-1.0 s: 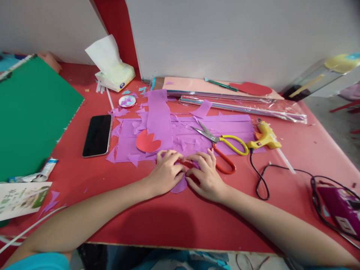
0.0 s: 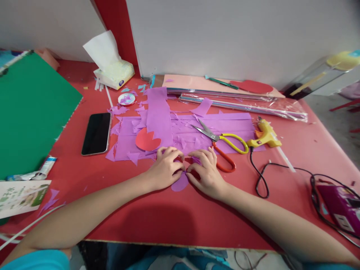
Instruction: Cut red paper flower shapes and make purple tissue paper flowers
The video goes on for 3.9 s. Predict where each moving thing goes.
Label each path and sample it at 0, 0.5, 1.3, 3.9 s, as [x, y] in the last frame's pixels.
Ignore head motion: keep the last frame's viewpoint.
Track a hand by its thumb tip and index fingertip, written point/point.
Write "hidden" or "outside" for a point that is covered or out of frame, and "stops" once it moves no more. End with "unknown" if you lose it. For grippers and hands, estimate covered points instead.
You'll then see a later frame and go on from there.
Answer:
purple tissue paper flower: [182, 178] [182, 178] [186, 161] [182, 164]
left hand: [182, 169]/[184, 171] [182, 169]/[184, 171] [178, 154]/[176, 158] [59, 94]/[33, 88]
right hand: [189, 170]/[189, 171] [190, 170]/[189, 172] [197, 162]/[196, 163] [193, 165]/[191, 166]

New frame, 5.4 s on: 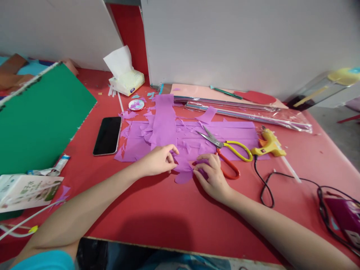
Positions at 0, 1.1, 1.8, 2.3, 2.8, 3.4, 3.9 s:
purple tissue paper flower: [185, 170] [186, 180] [186, 180] [186, 181] [186, 181] [189, 170] [189, 170]
left hand: [176, 165]/[179, 158] [189, 173]/[188, 175] [187, 174]/[188, 174] [186, 173]/[188, 175] [187, 173]/[189, 174] [183, 155]/[176, 163] [186, 159]/[177, 169]

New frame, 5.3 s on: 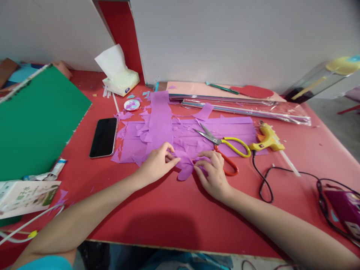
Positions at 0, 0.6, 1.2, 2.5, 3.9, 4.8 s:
purple tissue paper flower: [186, 167] [185, 168] [186, 182] [181, 177] [180, 176] [187, 179]
left hand: [179, 159]/[174, 154] [176, 164]/[174, 154] [188, 174]/[188, 172] [146, 125]/[142, 119] [102, 114]/[93, 120] [188, 169]/[189, 169]
right hand: [197, 166]/[196, 166] [195, 167]/[194, 168] [191, 171]/[189, 172] [191, 171]/[189, 175] [189, 171]/[189, 174] [192, 170]/[189, 170]

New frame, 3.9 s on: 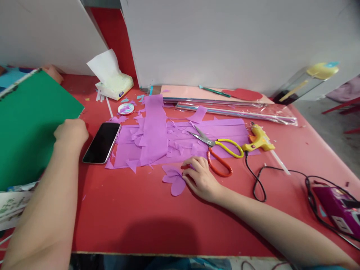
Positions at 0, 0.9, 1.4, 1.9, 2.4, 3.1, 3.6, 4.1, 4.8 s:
purple tissue paper flower: [176, 179] [182, 183] [190, 173] [189, 172] [190, 171] [189, 172] [189, 172] [188, 174] [186, 178]
long curved red paper piece: [244, 94] [244, 94] [244, 94] [246, 94] [242, 94] [244, 94] [247, 81] [146, 102] outside
left hand: [95, 119]/[85, 126] [184, 173]/[185, 172] [184, 174]/[185, 177] [184, 173]/[185, 177] [183, 173]/[185, 177] stops
right hand: [185, 174]/[184, 177] [187, 173]/[185, 173] [221, 115]/[225, 109] [230, 104]/[237, 101] [217, 101]/[218, 96] [238, 104]/[238, 101] [257, 92]/[254, 91] [156, 97]/[154, 90] [136, 150]/[133, 146]

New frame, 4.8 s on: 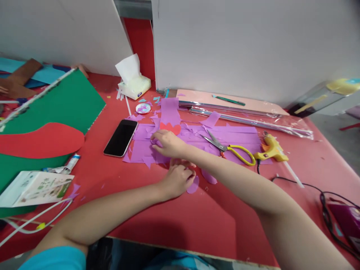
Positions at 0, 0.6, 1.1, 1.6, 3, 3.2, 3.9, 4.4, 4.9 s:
purple tissue paper flower: [197, 178] [193, 179] [188, 183] [185, 182] [184, 183] [184, 182] [190, 182] [190, 183] [193, 172]
long curved red paper piece: [44, 141] [44, 141] [44, 141] [37, 143] hidden hidden hidden hidden hidden
left hand: [192, 175]/[194, 178] [192, 171]/[193, 173] [185, 167]/[185, 163] [87, 143]/[75, 140] unknown
right hand: [153, 146]/[149, 142] [198, 171]/[197, 169] [197, 177]/[193, 177] [195, 180]/[193, 182] [195, 180]/[192, 181] [195, 179]/[192, 180] [195, 175]/[192, 174] [196, 176]/[192, 176] [202, 169]/[201, 170]

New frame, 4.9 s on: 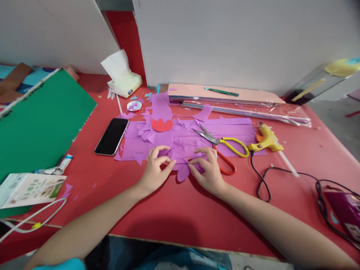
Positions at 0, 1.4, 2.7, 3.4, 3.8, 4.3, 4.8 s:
purple tissue paper flower: [183, 167] [180, 179] [181, 178] [181, 165] [180, 174] [180, 174] [181, 177]
left hand: [174, 160]/[171, 166] [180, 172]/[182, 173] [181, 171]/[182, 171] [172, 158]/[169, 166] [175, 165]/[171, 167] [181, 171]/[179, 173] [179, 171]/[181, 170]
right hand: [192, 163]/[191, 165] [185, 174]/[185, 175] [186, 170]/[184, 170] [191, 166]/[192, 168] [187, 172]/[187, 174] stops

